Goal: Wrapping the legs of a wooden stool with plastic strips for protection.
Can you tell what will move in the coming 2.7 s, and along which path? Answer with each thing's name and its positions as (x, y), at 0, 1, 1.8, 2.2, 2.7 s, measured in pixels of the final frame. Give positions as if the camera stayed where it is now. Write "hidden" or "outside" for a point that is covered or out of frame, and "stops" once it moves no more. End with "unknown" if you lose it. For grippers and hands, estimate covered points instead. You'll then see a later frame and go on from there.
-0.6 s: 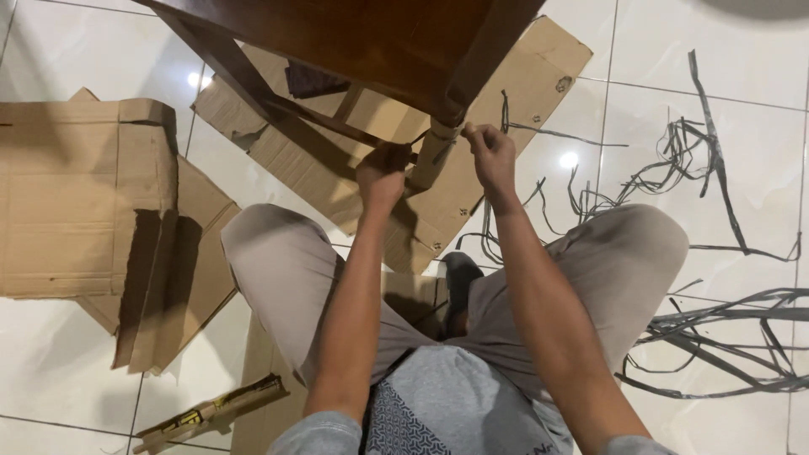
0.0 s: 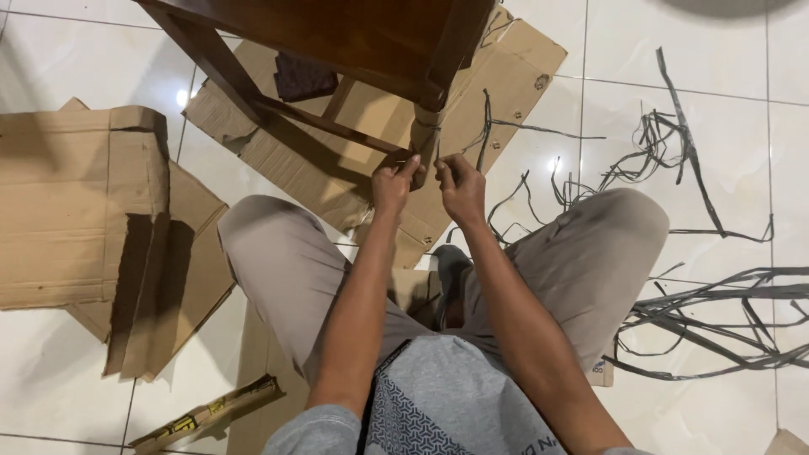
black plastic strip: (432, 139) (435, 145) (428, 156) (427, 161) (419, 160)

